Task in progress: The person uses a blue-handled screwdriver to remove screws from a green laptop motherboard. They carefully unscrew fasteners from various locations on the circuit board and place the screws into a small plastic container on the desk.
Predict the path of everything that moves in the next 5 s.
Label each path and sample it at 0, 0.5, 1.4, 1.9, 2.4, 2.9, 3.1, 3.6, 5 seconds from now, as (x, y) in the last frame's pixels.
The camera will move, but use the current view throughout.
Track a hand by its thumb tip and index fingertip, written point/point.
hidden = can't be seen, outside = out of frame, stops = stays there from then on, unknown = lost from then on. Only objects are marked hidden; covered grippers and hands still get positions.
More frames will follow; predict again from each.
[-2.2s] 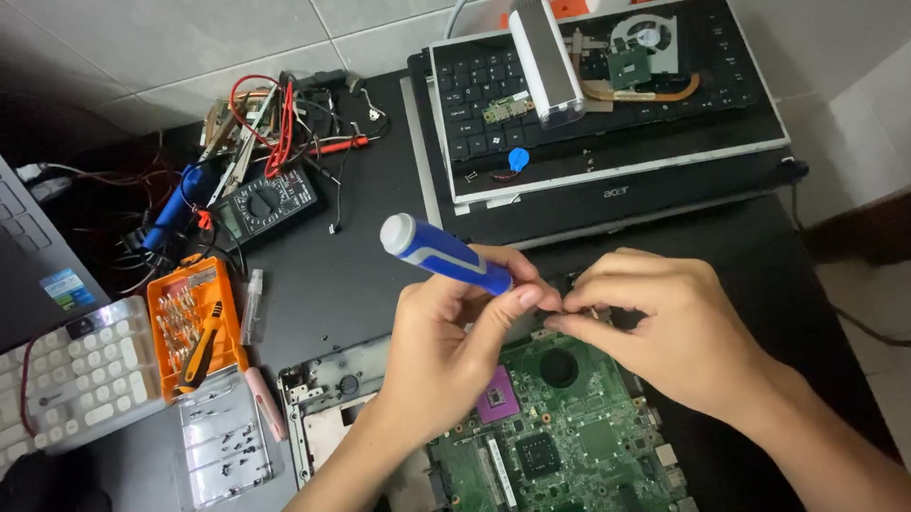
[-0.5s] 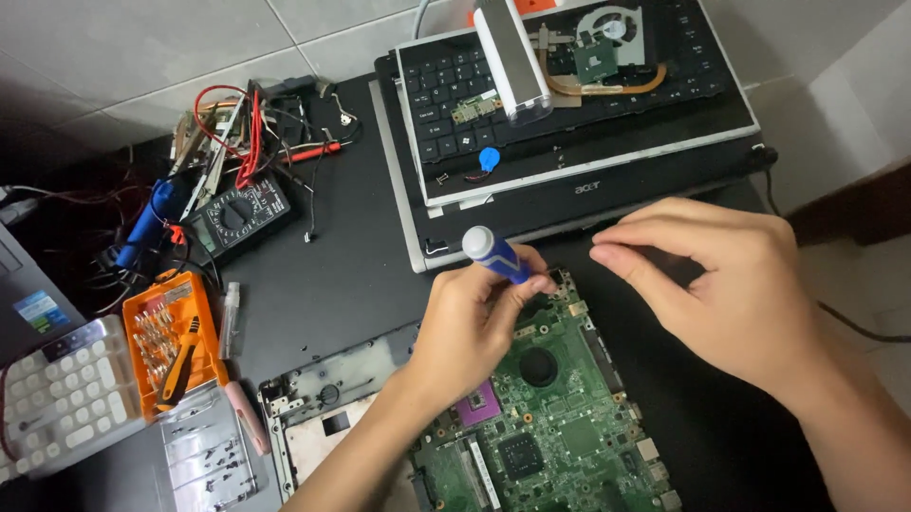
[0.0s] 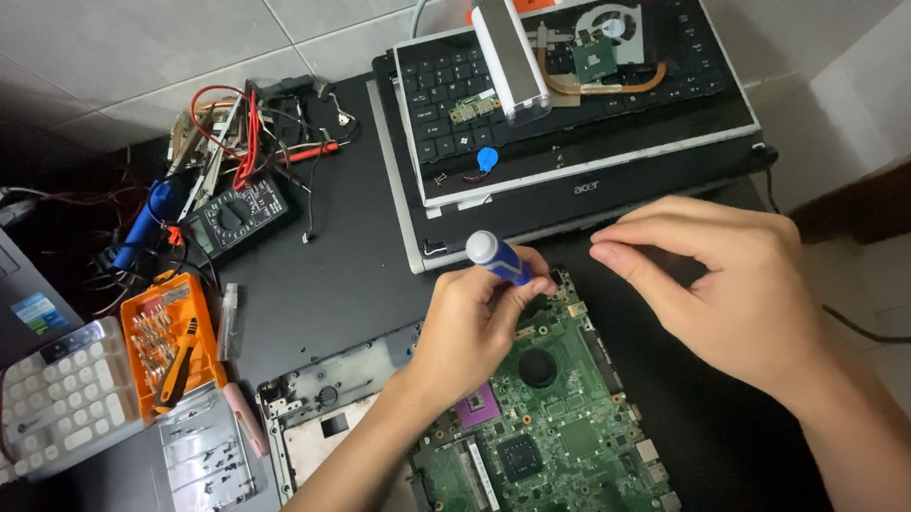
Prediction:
blue and grey handled screwdriver: (508, 265) (537, 285) (548, 283) (553, 282) (545, 288) (566, 277) (572, 287) (558, 284) (530, 254)
left hand: (544, 281)/(545, 285) (564, 302)/(536, 300) (546, 310)/(551, 301) (522, 298)/(527, 286) (520, 298)/(529, 287) (523, 298)/(534, 269) (520, 291)/(525, 262) (513, 289)/(525, 263) (549, 299)/(559, 268)
right hand: (598, 247)/(602, 243) (595, 276)/(491, 270) (578, 289)/(564, 317) (559, 299)/(602, 282) (532, 346)/(558, 299) (532, 322)/(608, 278) (568, 317)/(621, 305) (540, 310)/(556, 286) (512, 292)/(534, 224)

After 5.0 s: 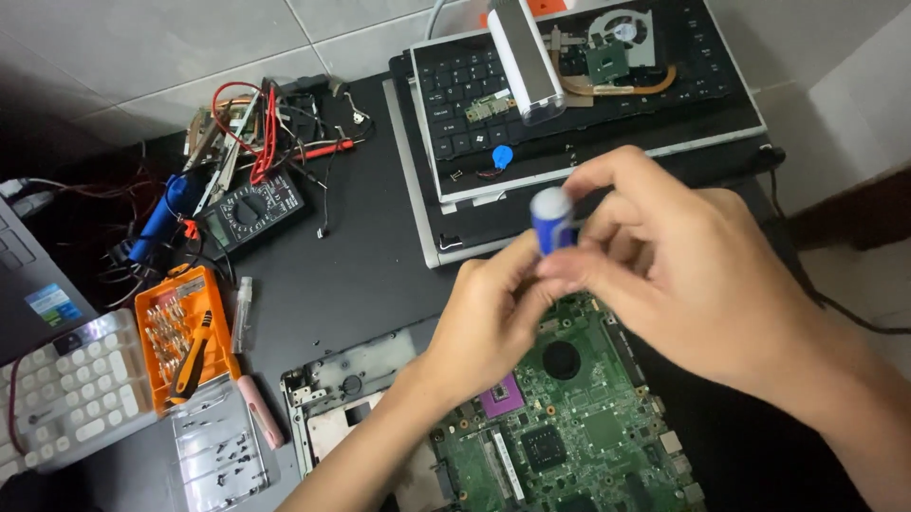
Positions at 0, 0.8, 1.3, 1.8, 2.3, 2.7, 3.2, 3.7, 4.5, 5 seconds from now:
blue and grey handled screwdriver: (557, 238) (533, 246) (519, 248) (496, 257) (424, 264) (429, 272) (425, 271) (437, 266) (536, 245) (548, 249)
left hand: (574, 283)/(584, 252) (557, 263)/(561, 256) (546, 265)/(554, 259) (538, 272)/(543, 264) (493, 274)/(488, 260) (501, 284)/(504, 266) (498, 282)/(498, 266) (504, 280)/(506, 263) (568, 263)/(572, 259) (576, 266)/(580, 259)
right hand: (541, 273)/(562, 208) (585, 267)/(574, 254) (556, 306)/(572, 306) (547, 296)/(538, 293) (581, 303)/(570, 281) (580, 304)/(564, 281) (577, 303)/(564, 285) (577, 304)/(560, 285) (639, 215)/(625, 179) (604, 216)/(579, 178)

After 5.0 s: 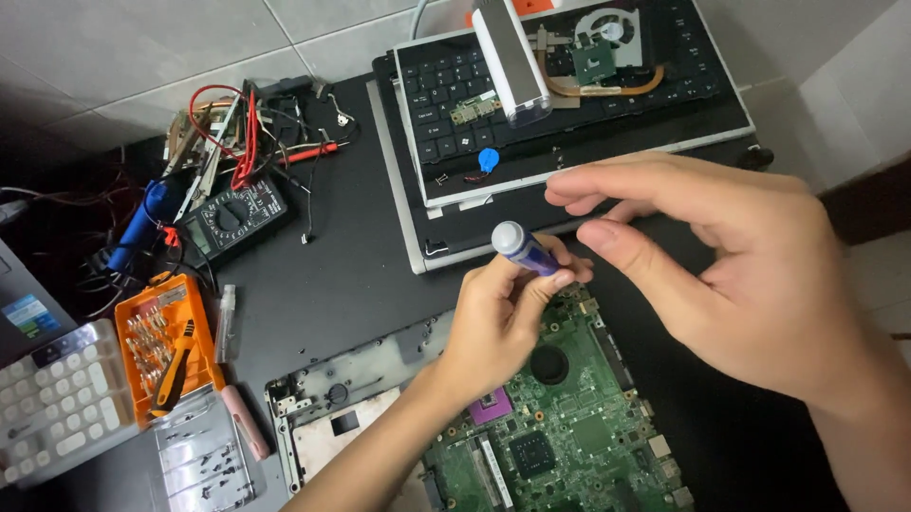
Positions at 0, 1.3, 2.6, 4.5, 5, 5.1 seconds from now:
blue and grey handled screwdriver: (534, 256) (580, 251) hidden hidden (537, 290) (388, 348)
left hand: (562, 274)/(566, 266) (564, 275)/(596, 290) (590, 281)/(584, 286) (582, 296)/(611, 283) (543, 332)/(543, 278) (449, 392)/(458, 378)
right hand: (587, 226)/(561, 187) (619, 267)/(560, 297) (568, 268)/(642, 254) unknown

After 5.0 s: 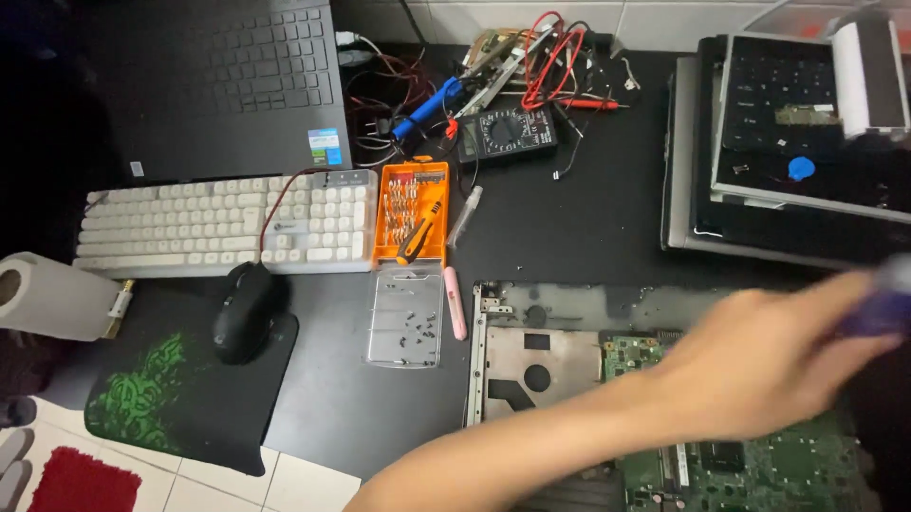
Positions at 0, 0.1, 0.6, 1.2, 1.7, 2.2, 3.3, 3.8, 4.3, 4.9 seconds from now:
blue and grey handled screwdriver: (875, 309) (712, 292) (347, 304) (360, 309) (358, 313) (372, 315) (525, 385) (616, 411) (617, 405) (617, 399)
left hand: (872, 350)/(881, 301) (789, 354)/(794, 347) (390, 312)/(387, 312) (402, 312)/(401, 312) (400, 316)/(403, 314) (410, 318)/(412, 320) (584, 371)/(584, 370) (695, 403)/(683, 405) stops

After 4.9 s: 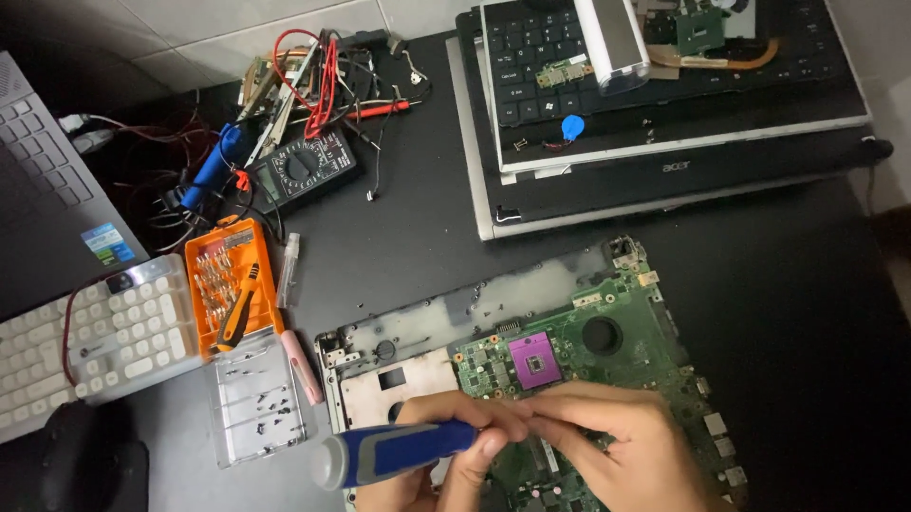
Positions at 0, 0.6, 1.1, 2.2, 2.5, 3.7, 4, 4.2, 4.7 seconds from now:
blue and grey handled screwdriver: (421, 444) (440, 436) (614, 328) (692, 227) (695, 224) (705, 224) (685, 243) (685, 223) (683, 232)
left hand: (496, 424)/(490, 420) (513, 413)/(514, 415) (646, 355)/(643, 327) (690, 251)/(693, 243) (693, 249)/(676, 254) (686, 270)/(658, 263) (662, 262)/(644, 280) (678, 269)/(659, 269) (682, 278)/(671, 273)
right hand: (529, 421)/(511, 406) (529, 426)/(509, 399) (610, 354)/(604, 336) (646, 273)/(668, 293) (643, 273)/(660, 293) (662, 230)/(764, 229) (720, 267)/(661, 214) (667, 231)/(755, 225) (658, 266)/(731, 239)

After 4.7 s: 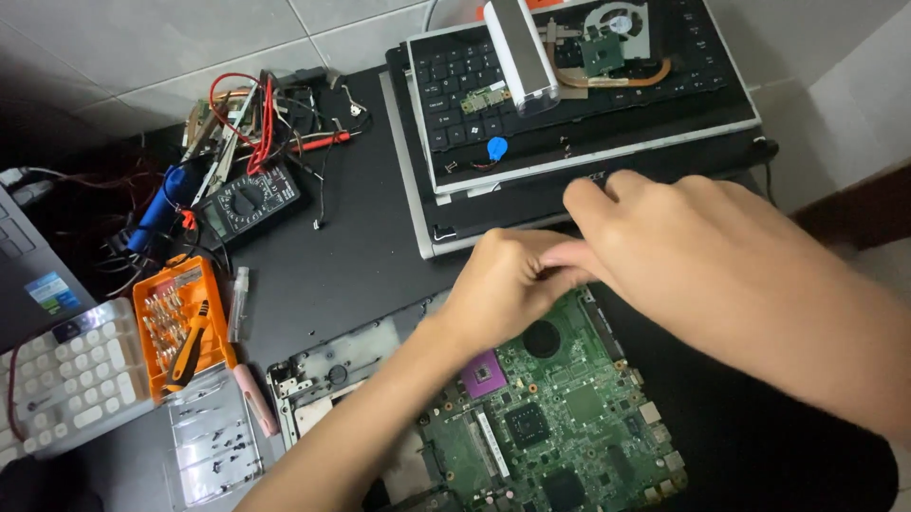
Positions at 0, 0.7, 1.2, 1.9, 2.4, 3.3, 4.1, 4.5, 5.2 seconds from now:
blue and grey handled screwdriver: (591, 237) (589, 249) (594, 241) (596, 258) (589, 252) (593, 252) (589, 245) (601, 251) (600, 244)
left hand: (599, 279)/(590, 275) (578, 263)/(564, 292) (578, 266)/(578, 271) (586, 269)/(594, 279) (579, 272)/(589, 266) (586, 273)/(586, 280) (578, 267)/(560, 287) (587, 266)/(580, 287) (582, 274)/(573, 286)
right hand: (576, 270)/(631, 240) (569, 300)/(579, 220) (572, 281)/(614, 229) (621, 274)/(617, 275) (601, 269)/(596, 256) (563, 301)/(611, 258) (600, 264)/(593, 242) (585, 302)/(603, 231) (594, 271)/(595, 258)

